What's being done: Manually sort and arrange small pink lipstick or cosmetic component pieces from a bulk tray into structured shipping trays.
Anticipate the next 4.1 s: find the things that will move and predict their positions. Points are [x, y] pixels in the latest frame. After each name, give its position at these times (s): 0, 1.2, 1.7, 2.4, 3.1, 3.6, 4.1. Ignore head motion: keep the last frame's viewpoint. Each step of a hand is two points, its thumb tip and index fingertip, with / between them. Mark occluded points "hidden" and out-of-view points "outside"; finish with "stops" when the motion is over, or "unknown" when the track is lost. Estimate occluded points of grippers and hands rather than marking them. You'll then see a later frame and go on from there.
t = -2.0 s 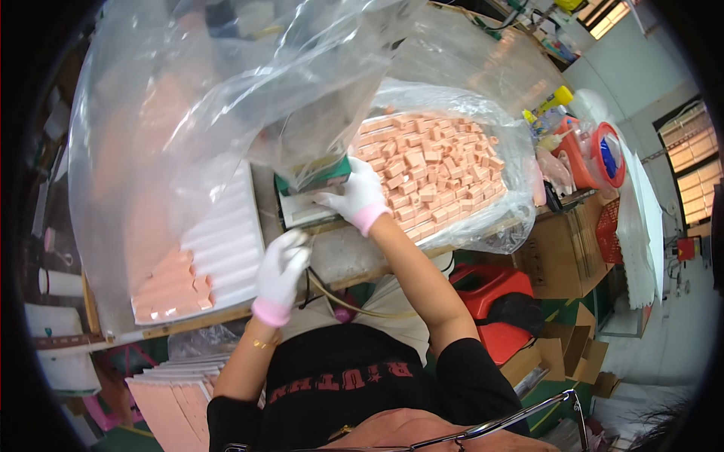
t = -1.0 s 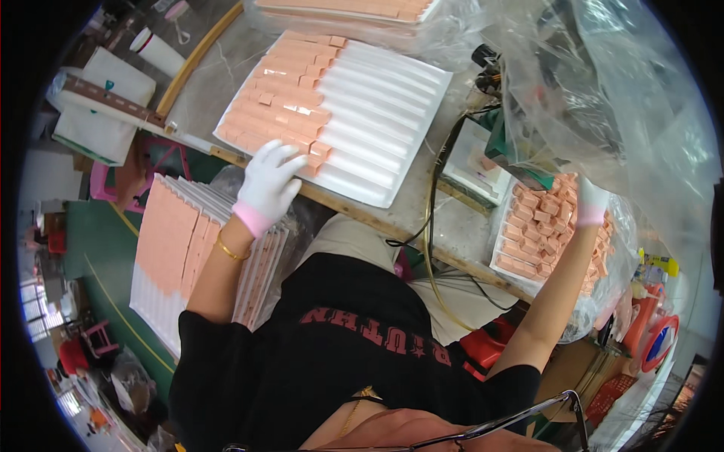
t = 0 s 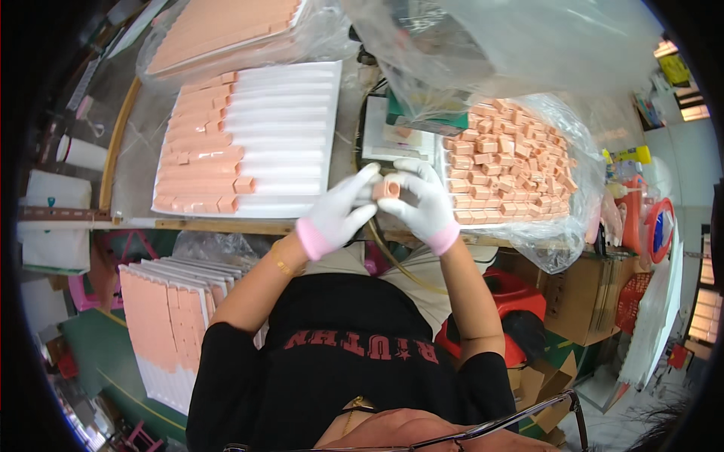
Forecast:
pink lipstick sleeve: [384, 189] [410, 132] [410, 132] hidden hidden hidden hidden
pink lipstick sleeve: [244, 185] [386, 148] [397, 176] [416, 136] hidden hidden hidden
pink lipstick sleeve: hidden hidden hidden hidden [345, 135] [408, 162] [378, 106]
pink lipstick insert: hidden hidden hidden hidden [500, 133] [423, 164] hidden
left hand: [366, 206]/[372, 170] [379, 151]/[389, 136] [383, 181]/[398, 160] [242, 153]/[252, 138] [338, 129]/[343, 114] [394, 159]/[414, 157] [375, 119]/[378, 101]
right hand: [388, 200]/[396, 176] [400, 180]/[410, 142] [412, 189]/[408, 164] [412, 140]/[429, 131] [491, 138]/[500, 125] [415, 176]/[426, 152] [410, 135]/[420, 121]

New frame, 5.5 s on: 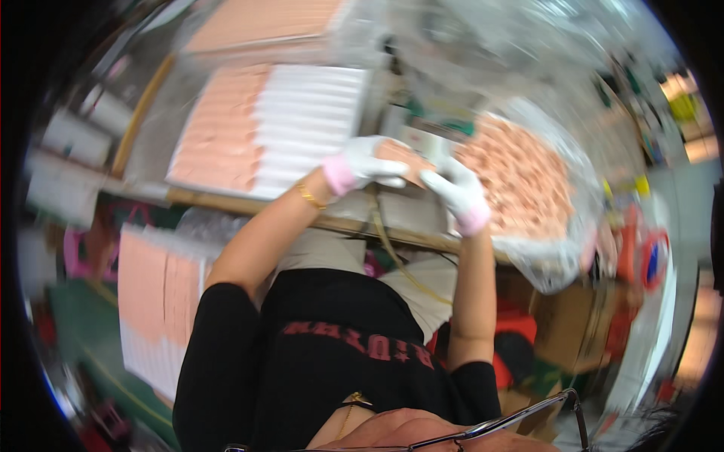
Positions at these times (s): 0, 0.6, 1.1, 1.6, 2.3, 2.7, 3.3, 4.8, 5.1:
pink lipstick case: [391, 154] [119, 308] [129, 312] [129, 312] [129, 312] hidden hidden hidden hidden
pink lipstick case: [419, 172] [357, 167] [345, 175] [177, 261] [155, 315] hidden hidden hidden hidden
pink lipstick sleeve: hidden hidden hidden hidden hidden hidden [264, 146] [423, 162] [437, 151]
left hand: [407, 168]/[420, 162] [124, 307]/[122, 304] [135, 312]/[117, 308] [170, 265]/[174, 260] [126, 332]/[127, 316] [114, 293]/[108, 291] [258, 153]/[264, 140] [401, 162]/[401, 156] [258, 125]/[266, 120]
right hand: [426, 176]/[428, 174] [345, 183]/[340, 173] [328, 192]/[327, 186] [248, 262]/[230, 225] [278, 219]/[272, 195] [288, 232]/[283, 204] [476, 194]/[484, 179] [419, 174]/[427, 159] [431, 145]/[447, 145]

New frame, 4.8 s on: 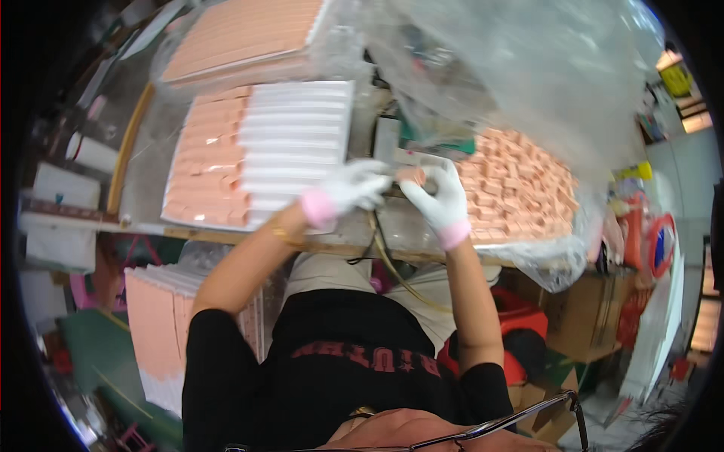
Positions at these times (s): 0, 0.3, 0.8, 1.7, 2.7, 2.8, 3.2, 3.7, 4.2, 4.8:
pink lipstick sleeve: [411, 175] [425, 159] hidden hidden hidden hidden hidden hidden hidden hidden
pink lipstick sleeve: hidden [238, 152] [233, 147] [438, 185] hidden hidden hidden hidden hidden hidden
pink lipstick sleeve: hidden hidden hidden hidden [242, 160] [241, 159] [381, 175] [442, 165] hidden hidden
pink lipstick insert: hidden hidden hidden hidden hidden [497, 169] [402, 171] hidden hidden hidden
pink lipstick sleeve: hidden hidden hidden hidden hidden hidden hidden hidden [240, 167] [409, 188]
left hand: [387, 180]/[387, 170] [234, 157]/[242, 150] [236, 150]/[245, 139] [419, 190]/[432, 179] [234, 167]/[239, 159] [239, 163]/[242, 153] [382, 188]/[385, 168] [284, 183]/[301, 159] [237, 175]/[239, 163] [404, 200]/[413, 176]
right hand: [408, 190]/[415, 170] [418, 154]/[435, 150] [462, 171]/[474, 168] [431, 201]/[444, 176] [493, 173]/[501, 167] [488, 175]/[497, 167] [396, 183]/[401, 161] [424, 177]/[436, 165] [472, 184]/[479, 170] [427, 203]/[425, 182]

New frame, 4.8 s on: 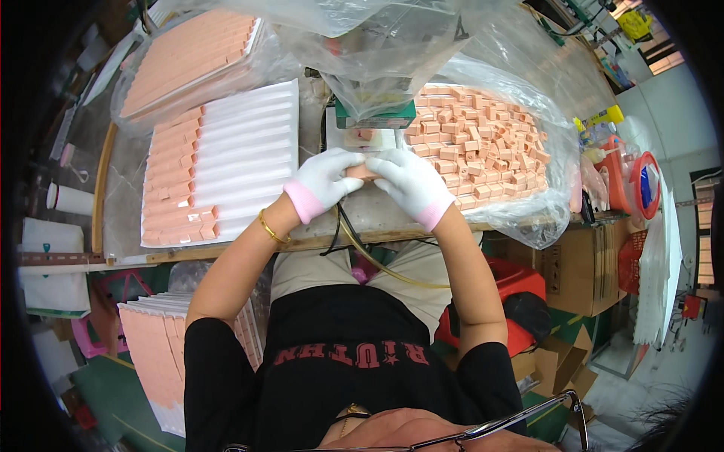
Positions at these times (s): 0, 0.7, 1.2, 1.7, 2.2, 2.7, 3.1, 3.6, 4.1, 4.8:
pink lipstick sleeve: [359, 171] [341, 139] [344, 143] [348, 139] [356, 136] [356, 136] [360, 132] [350, 164] [159, 338] [189, 400]
left hand: [356, 183]/[360, 158] [322, 142]/[315, 124] [351, 152]/[337, 136] [358, 145]/[343, 134] [340, 160]/[333, 132] [343, 152]/[318, 114] [378, 144]/[360, 111] [370, 187]/[359, 150] [172, 343]/[159, 321] [202, 398]/[185, 395]
right hand: [379, 181]/[371, 160] [400, 138]/[402, 133] [379, 137]/[385, 122] [370, 146]/[379, 126] [407, 126]/[402, 107] [419, 140]/[429, 122] [368, 146]/[371, 125] [370, 183]/[368, 145] [255, 222]/[243, 200] [249, 225]/[239, 206]

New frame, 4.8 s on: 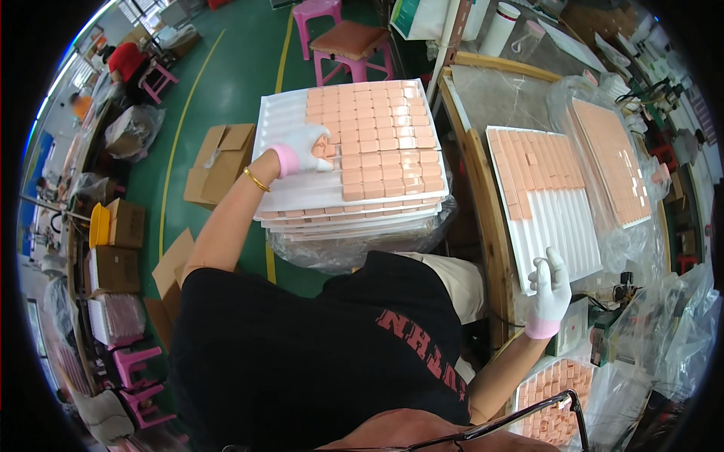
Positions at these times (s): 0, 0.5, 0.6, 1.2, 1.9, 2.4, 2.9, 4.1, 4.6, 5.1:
pink lipstick sleeve: [324, 148] [330, 184] [328, 188] hidden hidden hidden hidden hidden hidden hidden
pink lipstick sleeve: [525, 210] [525, 210] [525, 210] [526, 210] [528, 210] [571, 327] [560, 344] hidden hidden hidden
pink lipstick sleeve: hidden hidden hidden hidden hidden [597, 196] [597, 196] hidden [578, 180] hidden
left hand: [328, 166]/[327, 143] [339, 203]/[336, 168] [340, 197]/[334, 160] [336, 154]/[331, 122] [513, 197]/[528, 201] [567, 322]/[566, 325] [555, 334]/[555, 340] [575, 182]/[574, 170] [571, 174]/[572, 175] [591, 218]/[591, 213]
right hand: [542, 263]/[547, 249] [542, 266]/[546, 254] [541, 269]/[546, 257] [530, 280]/[535, 270] [549, 394]/[558, 395] [556, 384]/[565, 382] [550, 354]/[569, 345] [552, 378]/[558, 382] [541, 393]/[549, 389] [551, 380]/[560, 379]

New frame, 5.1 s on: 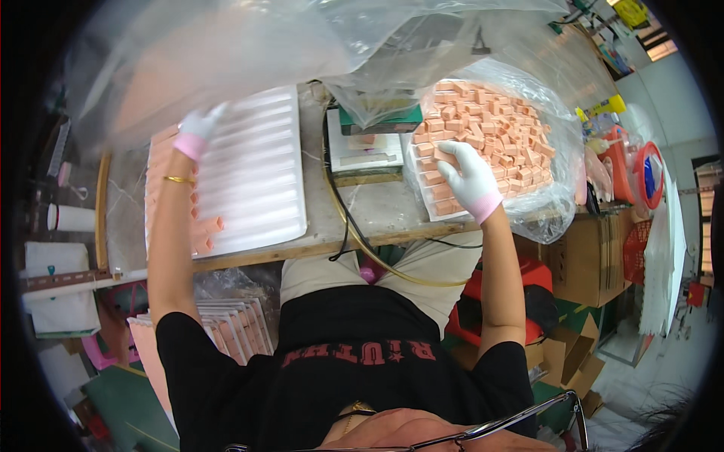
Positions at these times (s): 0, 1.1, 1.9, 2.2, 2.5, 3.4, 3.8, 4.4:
pink lipstick sleeve: hidden [195, 127] [203, 123] [340, 157] [372, 174] [363, 135] [363, 135] hidden
pink lipstick insert: hidden hidden [477, 141] [398, 163] [386, 172] hidden hidden hidden
pink lipstick sleeve: [213, 225] [213, 225] [213, 225] [213, 225] [213, 225] [207, 225] [273, 178] [371, 177]
left hand: [226, 109]/[225, 104] [190, 131]/[195, 119] [201, 124]/[200, 115] [330, 154]/[337, 146] [367, 173]/[374, 169] [200, 234]/[203, 217] [263, 188]/[270, 169] [358, 171]/[369, 157]
right hand: [437, 165]/[439, 150] [376, 144]/[386, 134] [471, 144]/[481, 132] [411, 170]/[415, 145] [388, 182]/[387, 158] [406, 137]/[414, 123] [457, 145]/[466, 134] [376, 195]/[375, 167]

